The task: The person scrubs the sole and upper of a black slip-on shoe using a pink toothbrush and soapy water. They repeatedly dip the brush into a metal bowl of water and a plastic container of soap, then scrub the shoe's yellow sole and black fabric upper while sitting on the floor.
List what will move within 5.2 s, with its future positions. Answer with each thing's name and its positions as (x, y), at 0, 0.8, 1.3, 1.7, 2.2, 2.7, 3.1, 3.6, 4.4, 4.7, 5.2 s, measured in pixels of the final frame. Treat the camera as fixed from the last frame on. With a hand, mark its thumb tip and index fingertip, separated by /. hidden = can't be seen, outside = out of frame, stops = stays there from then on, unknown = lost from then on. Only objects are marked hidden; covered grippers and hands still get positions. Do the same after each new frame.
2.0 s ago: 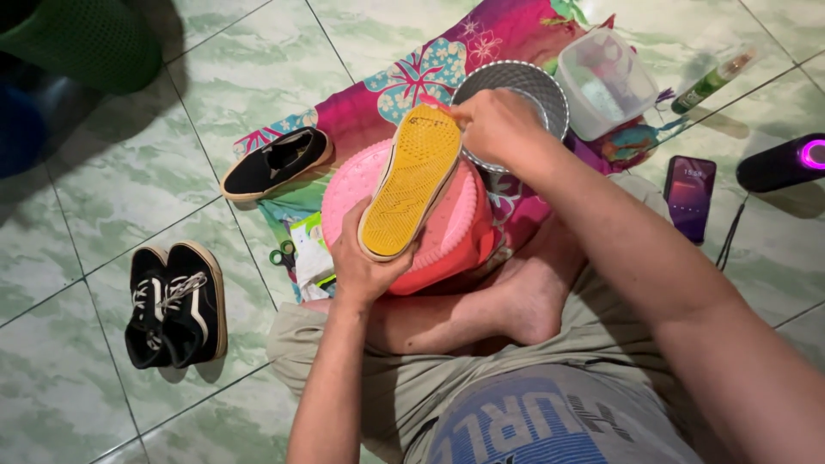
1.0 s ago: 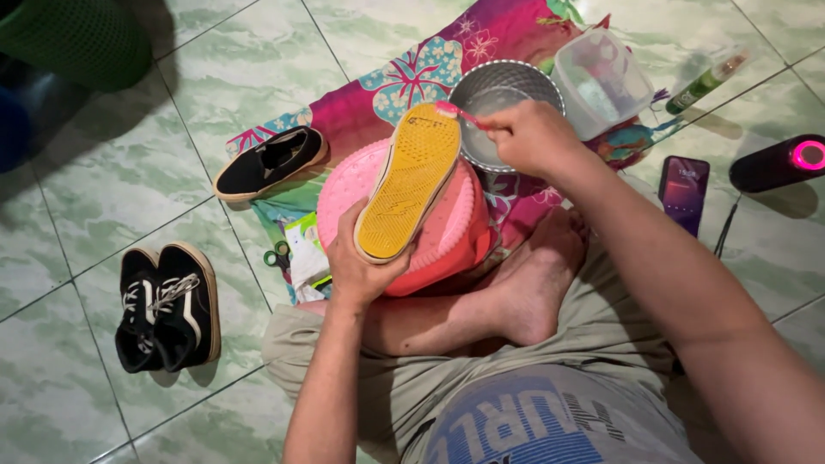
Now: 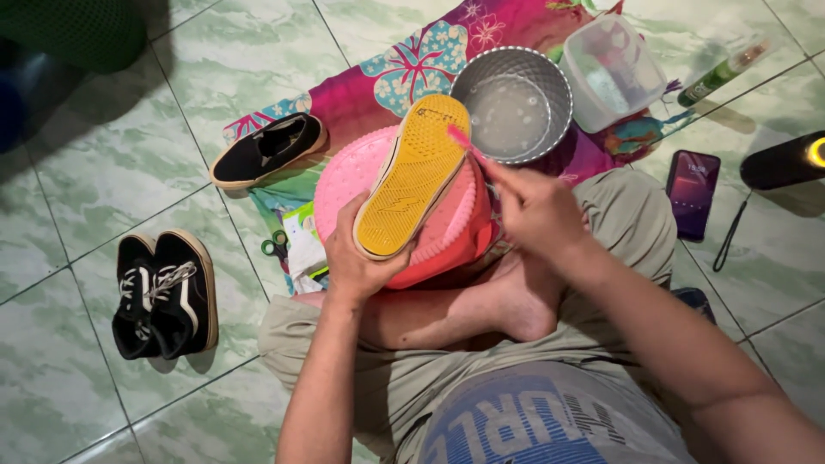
pink toothbrush: (478, 155) (481, 167) (478, 177) (463, 146) (427, 218) (409, 238) (411, 244) (414, 249) (397, 259) (393, 232) (406, 248)
right hand: (497, 186)/(483, 164) (509, 200)/(491, 178) (524, 196)/(492, 184) (485, 174)/(466, 152) (461, 250)/(435, 231) (449, 259)/(419, 247) (451, 267)/(422, 253) (463, 282)/(421, 263) (439, 288)/(409, 272) (434, 255)/(404, 240) (444, 272)/(415, 258)

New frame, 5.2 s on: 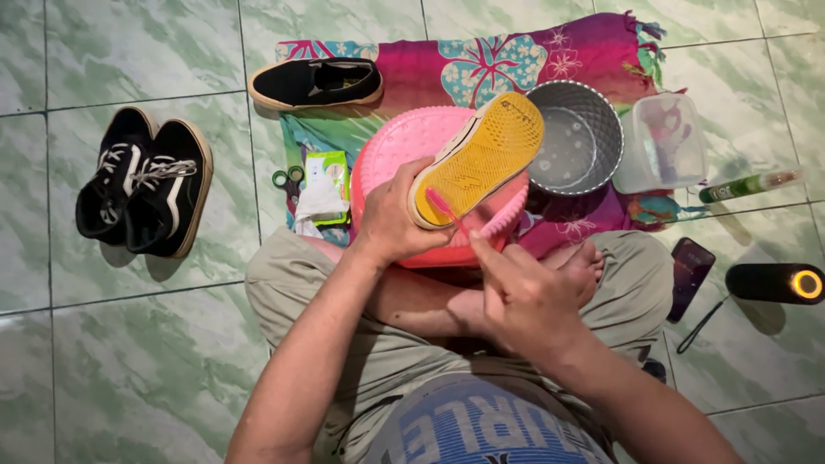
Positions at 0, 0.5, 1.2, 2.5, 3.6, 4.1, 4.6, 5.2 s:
pink toothbrush: (460, 226) (474, 207) (488, 185) (460, 233) (471, 215) (490, 204) (499, 188) (504, 201)
right hand: (489, 262)/(465, 238) (497, 264)/(478, 211) (508, 234)/(491, 192) (483, 271)/(466, 246) (496, 251)/(476, 228) (502, 240)/(491, 215) (512, 230)/(505, 198) (516, 250)/(507, 214)

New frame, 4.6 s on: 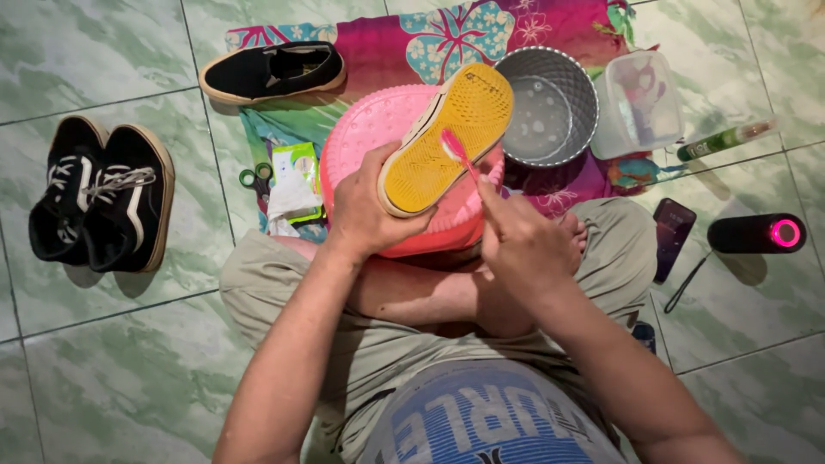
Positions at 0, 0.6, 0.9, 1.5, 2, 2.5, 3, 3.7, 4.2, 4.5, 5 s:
pink toothbrush: (472, 169) (478, 182) (475, 156) (493, 173) (503, 166) (529, 137) (548, 128) (562, 163) (562, 138) (445, 214) (435, 200)
left hand: (436, 215)/(398, 143) (435, 215)/(397, 144) (433, 215)/(396, 144) (433, 216)/(396, 143) (433, 215)/(397, 142) (425, 212)/(394, 140) (425, 217)/(392, 146) (420, 209)/(387, 137) (416, 207)/(377, 131) (424, 208)/(394, 134) (427, 211)/(396, 135)
right hand: (489, 211)/(479, 179) (495, 231)/(482, 194) (488, 198)/(476, 164) (505, 219)/(498, 184) (516, 208)/(504, 169) (535, 177)/(527, 146) (552, 144)/(553, 148) (561, 176)/(551, 165) (565, 170)/(570, 145) (478, 253)/(456, 231) (468, 235)/(442, 214)

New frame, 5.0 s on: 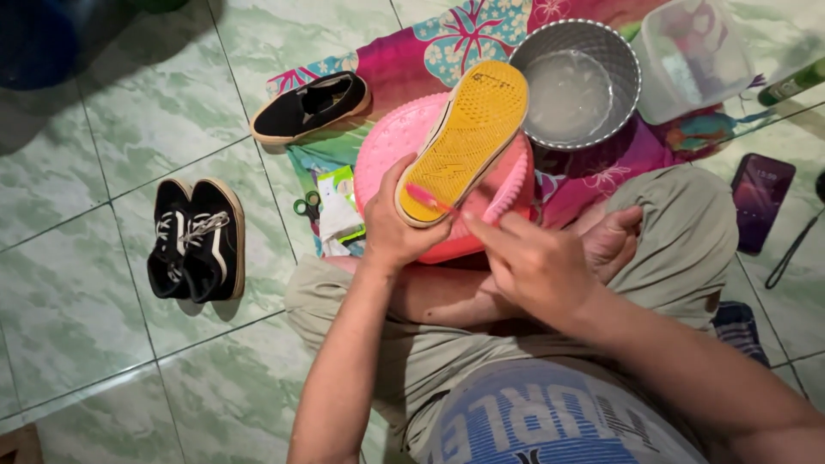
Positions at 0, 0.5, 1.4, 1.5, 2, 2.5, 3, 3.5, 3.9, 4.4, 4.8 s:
black slip-on shoe with yellow sole: (462, 143) (461, 142) (452, 159) (446, 165) (445, 172) (431, 167) (431, 147) stops
pink toothbrush: (451, 211) (456, 224) (513, 137) (525, 121) (647, 111) (600, 120) (610, 116) (580, 243) (498, 260) (491, 255) (492, 253)
left hand: (452, 220)/(410, 153) (453, 217)/(409, 154) (439, 240)/(410, 164) (428, 244)/(404, 166) (391, 235)/(438, 226) (388, 233)/(420, 226) (514, 233)/(507, 211) (568, 282)/(556, 248) (549, 272)/(556, 273) (540, 270)/(549, 270) (540, 269)/(551, 269)
right hand: (490, 241)/(460, 224) (498, 271)/(475, 242) (540, 169)/(523, 149) (549, 157)/(533, 135) (648, 138)/(659, 117) (604, 141)/(611, 138) (620, 135)/(617, 115) (582, 246)/(586, 231) (661, 229)/(689, 206) (716, 193)/(793, 212) (717, 195)/(777, 215)

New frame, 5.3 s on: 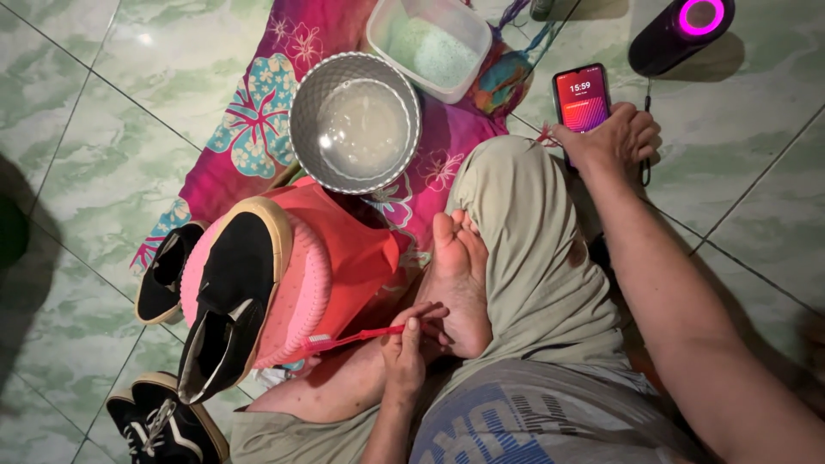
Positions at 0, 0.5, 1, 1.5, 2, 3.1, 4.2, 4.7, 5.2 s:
black slip-on shoe with yellow sole: (235, 296) (235, 296) (235, 296) (235, 296) (235, 296) (235, 296) (211, 266) (232, 270) (236, 268)
pink toothbrush: (363, 335) (408, 303) (470, 36) (439, 33) (444, 38) (463, 54) (467, 33) (429, 14) (428, 40)
left hand: (413, 320)/(429, 304) (449, 308)/(463, 315) (374, 331)/(365, 312) (377, 320)/(374, 319) (441, 255)/(443, 228) (393, 326)/(372, 320) (476, 299)/(454, 218) (443, 231)/(458, 220) (433, 247)/(452, 224)
right hand: (553, 129)/(612, 116) (438, 325)/(430, 286) (502, 56)/(490, 42) (447, 16)/(449, 32) (456, 15)/(451, 34) (473, 46)/(471, 44) (453, 27)/(457, 31) (425, 20)/(434, 37) (424, 27)/(426, 41)

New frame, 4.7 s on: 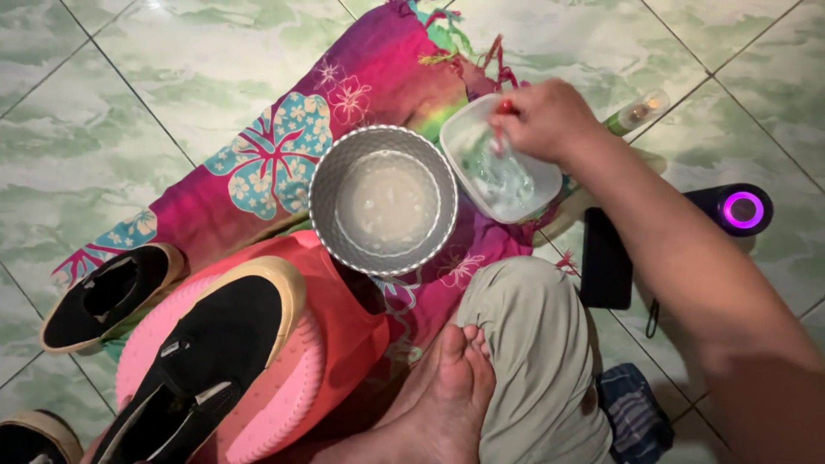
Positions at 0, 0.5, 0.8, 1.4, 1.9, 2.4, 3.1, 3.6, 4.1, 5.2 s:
black slip-on shoe with yellow sole: (206, 363) (213, 363) (216, 360) (221, 354) (231, 351) (232, 348) (232, 350) (223, 355) (222, 357) (213, 357)
pink toothbrush: (500, 129) (492, 153) (502, 133) (496, 136) (495, 158) (502, 134) (514, 157) (497, 143) (525, 131) (552, 193)
left hand: (455, 349)/(470, 336) (440, 364)/(464, 340) (437, 368)/(464, 339) (431, 374)/(460, 339) (434, 379)/(462, 338) (438, 371)/(463, 338) (433, 368)/(462, 339) (428, 366)/(460, 339) (464, 385)/(459, 339) (185, 390)/(193, 378)
right hand: (495, 134)/(497, 151) (493, 141)/(489, 154) (496, 139)/(493, 150) (490, 140)/(489, 150) (487, 140)/(491, 151) (492, 138)/(490, 151) (513, 160)/(527, 175) (501, 130)/(506, 144) (533, 125)/(524, 129) (578, 213)/(581, 196)

